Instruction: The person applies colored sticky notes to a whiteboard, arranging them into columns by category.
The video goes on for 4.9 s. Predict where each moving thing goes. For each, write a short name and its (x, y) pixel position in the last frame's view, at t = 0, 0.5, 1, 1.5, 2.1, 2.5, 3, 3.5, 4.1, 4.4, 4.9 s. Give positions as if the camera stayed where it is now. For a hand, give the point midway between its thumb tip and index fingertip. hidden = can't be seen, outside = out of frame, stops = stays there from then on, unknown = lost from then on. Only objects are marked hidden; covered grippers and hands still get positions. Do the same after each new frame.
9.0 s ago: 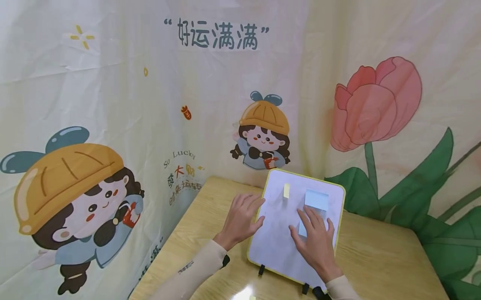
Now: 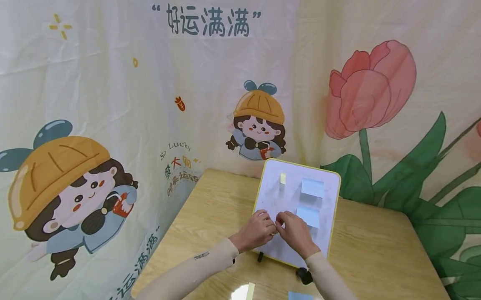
narrow yellow sticky note: (275, 228) (276, 216) (278, 207) hidden hidden hidden hidden hidden hidden hidden (275, 209)
left hand: (272, 232) (272, 222) (275, 212) (276, 206) (277, 206) (277, 206) (278, 205) (277, 205) (276, 205) stops
right hand: (275, 225) (277, 214) (277, 205) (276, 200) stops

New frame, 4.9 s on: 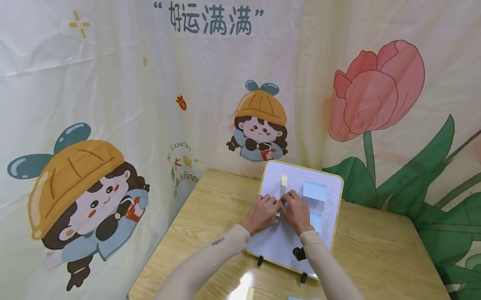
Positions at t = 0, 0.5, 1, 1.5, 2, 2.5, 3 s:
left hand: (277, 213) (274, 207) stops

